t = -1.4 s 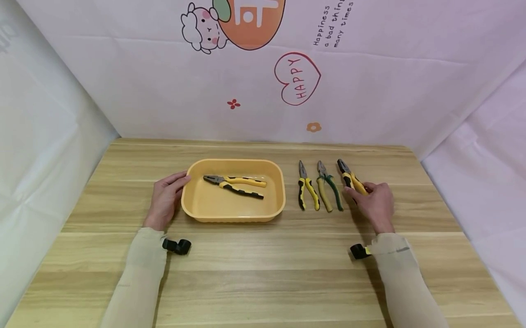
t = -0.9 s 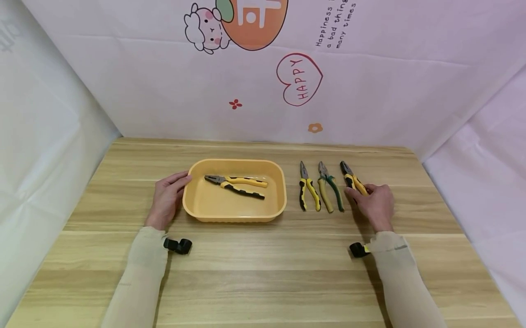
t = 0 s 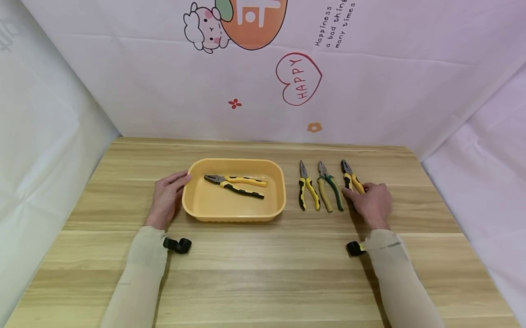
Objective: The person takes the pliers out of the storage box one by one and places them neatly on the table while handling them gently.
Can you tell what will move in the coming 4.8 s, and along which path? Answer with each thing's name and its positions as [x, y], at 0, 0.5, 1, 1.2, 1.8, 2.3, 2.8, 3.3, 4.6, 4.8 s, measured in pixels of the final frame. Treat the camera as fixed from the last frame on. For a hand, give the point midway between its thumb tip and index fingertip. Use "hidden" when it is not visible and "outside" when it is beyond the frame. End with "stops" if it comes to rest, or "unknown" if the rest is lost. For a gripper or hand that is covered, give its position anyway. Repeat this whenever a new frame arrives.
right hand: [357, 189] [359, 186] [347, 178] [343, 178] [313, 179] [287, 178] [274, 177] [259, 179] [241, 185] [242, 186]

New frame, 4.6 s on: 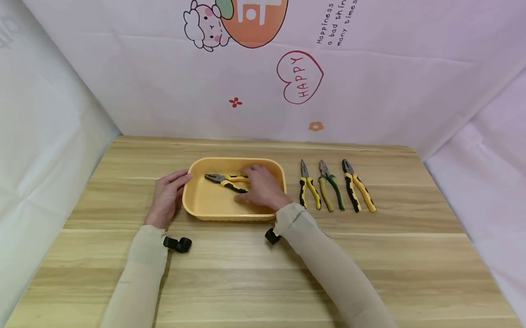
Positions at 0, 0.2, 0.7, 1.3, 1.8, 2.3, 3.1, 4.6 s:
yellow and black combination pliers: [233, 183] [234, 182] [235, 183] [235, 179] [239, 175] [241, 172] [267, 163] [316, 165]
right hand: [242, 184] [242, 185] [242, 186] [244, 183] [248, 180] [251, 177] [276, 170] [324, 170]

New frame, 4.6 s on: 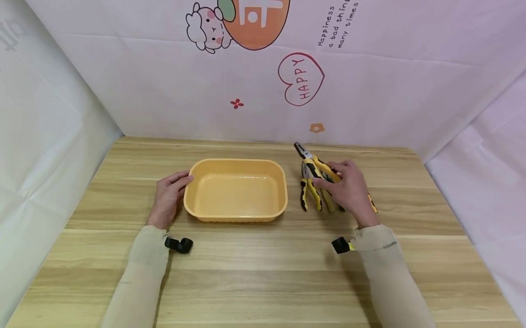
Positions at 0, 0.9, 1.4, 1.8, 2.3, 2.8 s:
yellow and black combination pliers: [317, 166] [357, 172] [372, 175] [377, 181] stops
right hand: [325, 172] [365, 176] [380, 177] [380, 184] [382, 187] [382, 188]

